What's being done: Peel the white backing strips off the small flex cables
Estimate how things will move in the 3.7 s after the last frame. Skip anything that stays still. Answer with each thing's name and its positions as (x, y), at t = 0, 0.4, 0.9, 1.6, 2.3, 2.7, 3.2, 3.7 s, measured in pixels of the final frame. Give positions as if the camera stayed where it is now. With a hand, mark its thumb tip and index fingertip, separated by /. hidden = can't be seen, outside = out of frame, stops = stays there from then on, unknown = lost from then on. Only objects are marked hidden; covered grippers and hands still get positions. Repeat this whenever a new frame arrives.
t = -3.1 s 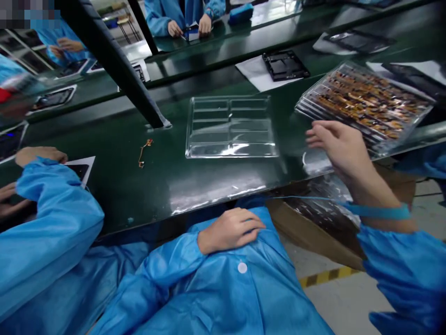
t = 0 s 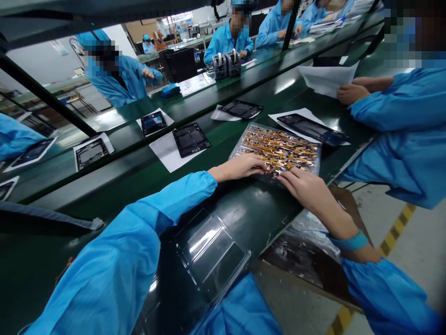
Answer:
bunch of orange flex cables with white strips: hidden (272, 169) (185, 179) (143, 221) (134, 228) stops
single small flex cable: hidden hidden hidden hidden hidden (175, 198) (147, 250) (135, 262)
left hand: (263, 173)/(267, 173) (266, 164)/(269, 167) (194, 175)/(196, 178) (140, 216)/(146, 213) (135, 246)/(140, 244) (147, 245)/(154, 237) (143, 258)/(144, 245) (131, 271)/(132, 263)
right hand: (279, 180)/(282, 180) (282, 172)/(285, 177) (204, 172)/(222, 175) (189, 189)/(194, 181) (166, 211)/(177, 204) (169, 200)/(181, 194) (147, 255)/(157, 246) (134, 271)/(149, 258)

